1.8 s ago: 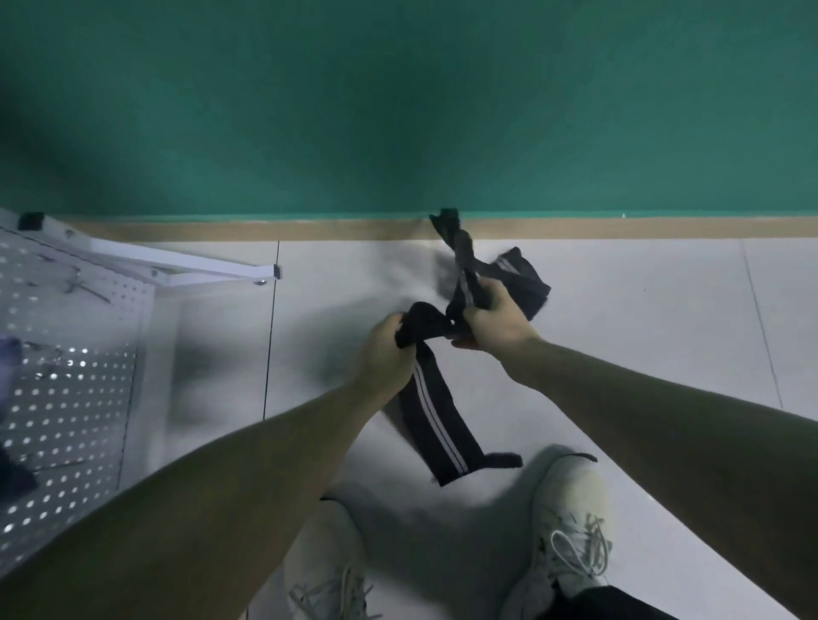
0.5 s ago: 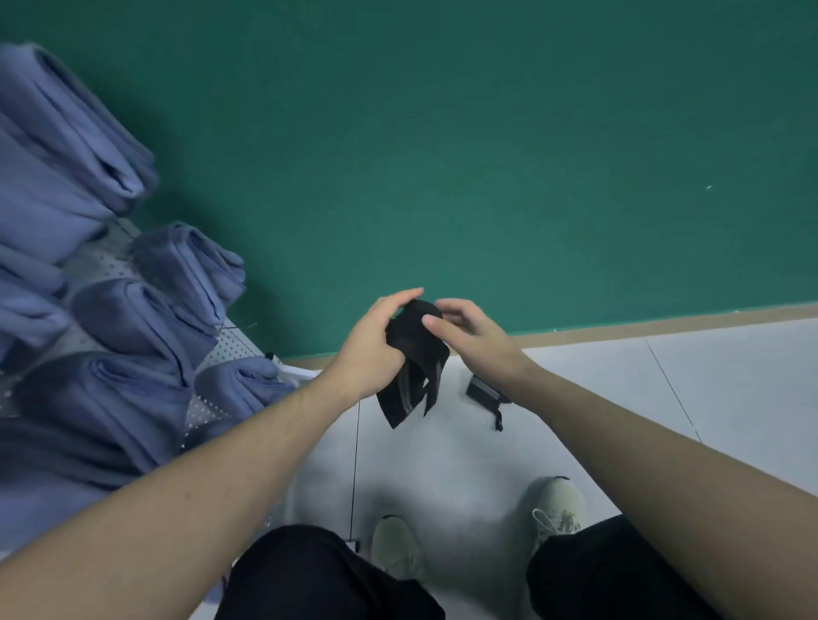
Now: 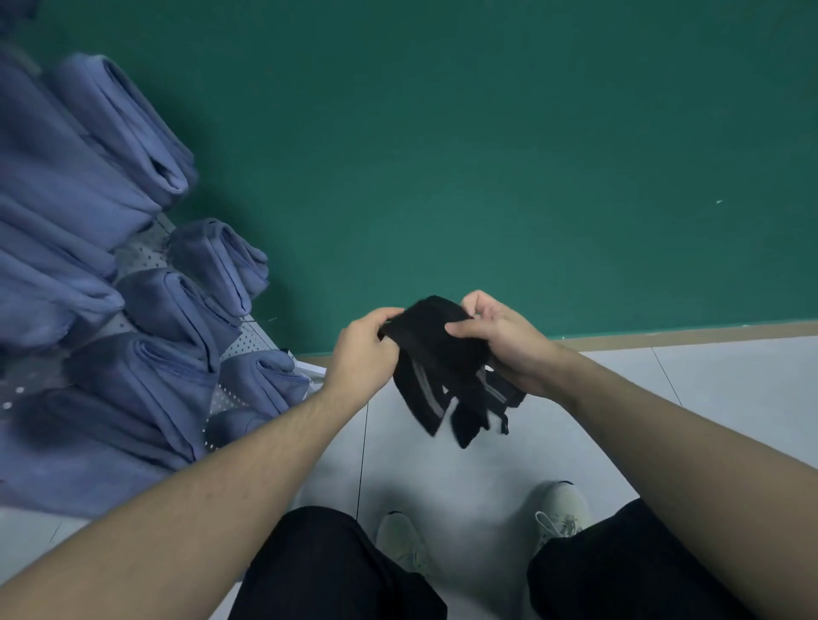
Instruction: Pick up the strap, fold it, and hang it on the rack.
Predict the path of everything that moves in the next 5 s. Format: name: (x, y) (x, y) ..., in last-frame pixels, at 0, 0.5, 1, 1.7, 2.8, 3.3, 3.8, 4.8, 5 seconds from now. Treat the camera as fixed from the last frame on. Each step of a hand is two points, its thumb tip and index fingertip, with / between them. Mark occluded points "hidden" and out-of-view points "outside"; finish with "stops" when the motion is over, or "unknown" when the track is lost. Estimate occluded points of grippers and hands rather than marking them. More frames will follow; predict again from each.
black strap with gray stripes: (437, 355) (433, 357) (412, 341) (346, 329) (278, 320) (275, 323) (272, 339) stops
left hand: (394, 331)/(410, 310) (400, 330)/(419, 316) (404, 347)/(405, 310) (331, 321)/(322, 319) (251, 328)/(259, 336) (264, 324)/(240, 322) (366, 346)/(355, 335) (474, 400)/(464, 395) (463, 402)/(458, 396)
right hand: (446, 330)/(465, 321) (435, 327)/(432, 329) (418, 327)/(410, 330) (362, 320)/(339, 310) (287, 301)/(279, 301) (299, 323)/(282, 317) (406, 326)/(395, 324) (492, 397)/(494, 390) (491, 390)/(494, 390)

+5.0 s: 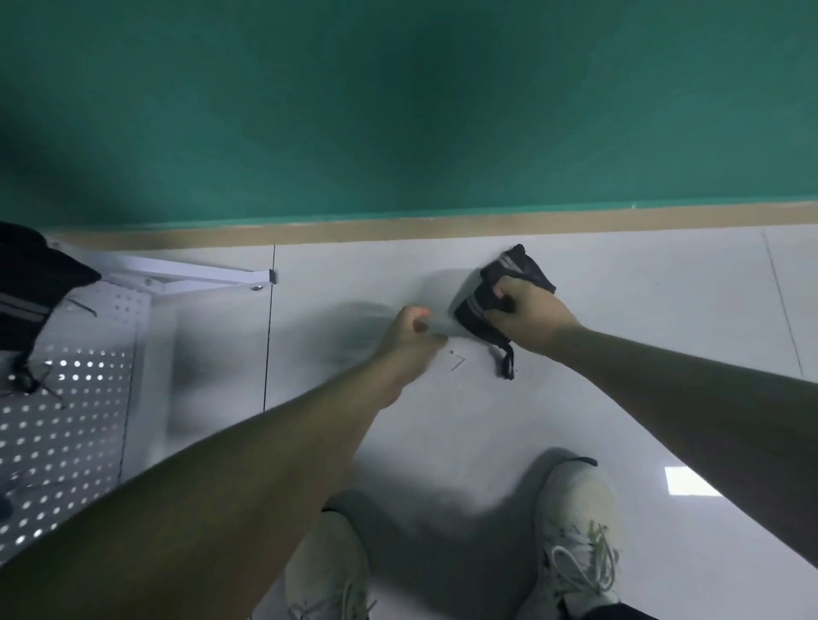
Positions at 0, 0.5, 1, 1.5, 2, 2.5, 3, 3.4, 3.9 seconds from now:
black strap with gray stripes: (498, 294) (526, 290) hidden hidden hidden hidden outside outside outside
left hand: (442, 334)/(431, 318) (424, 348)/(408, 286) (455, 590)/(355, 271) unknown
right hand: (495, 309)/(503, 313) (535, 258)/(520, 176) unknown

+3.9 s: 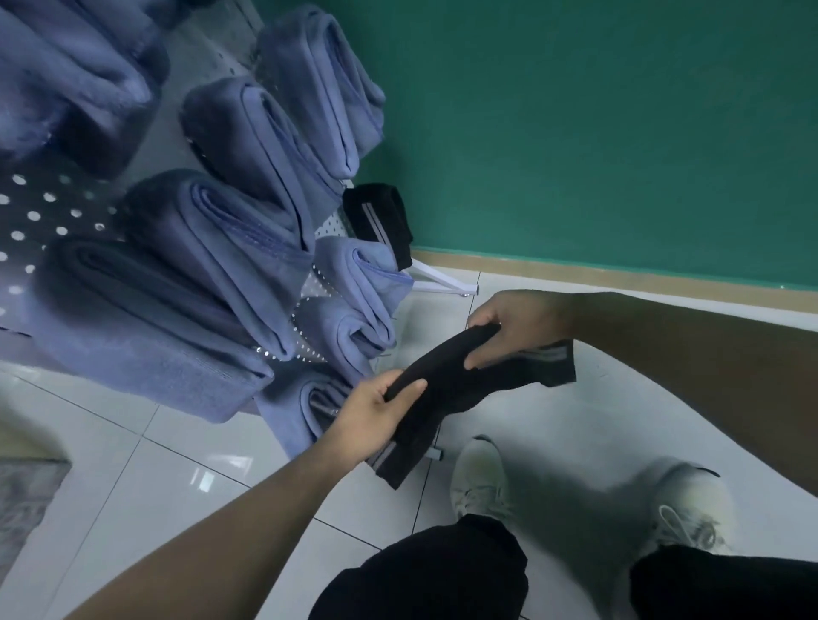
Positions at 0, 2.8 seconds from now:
black strap with gray stripes: (454, 377) (367, 412)
left hand: (423, 383)/(422, 400) (353, 418)/(350, 412)
right hand: (463, 364)/(483, 355) (387, 400)/(374, 406)

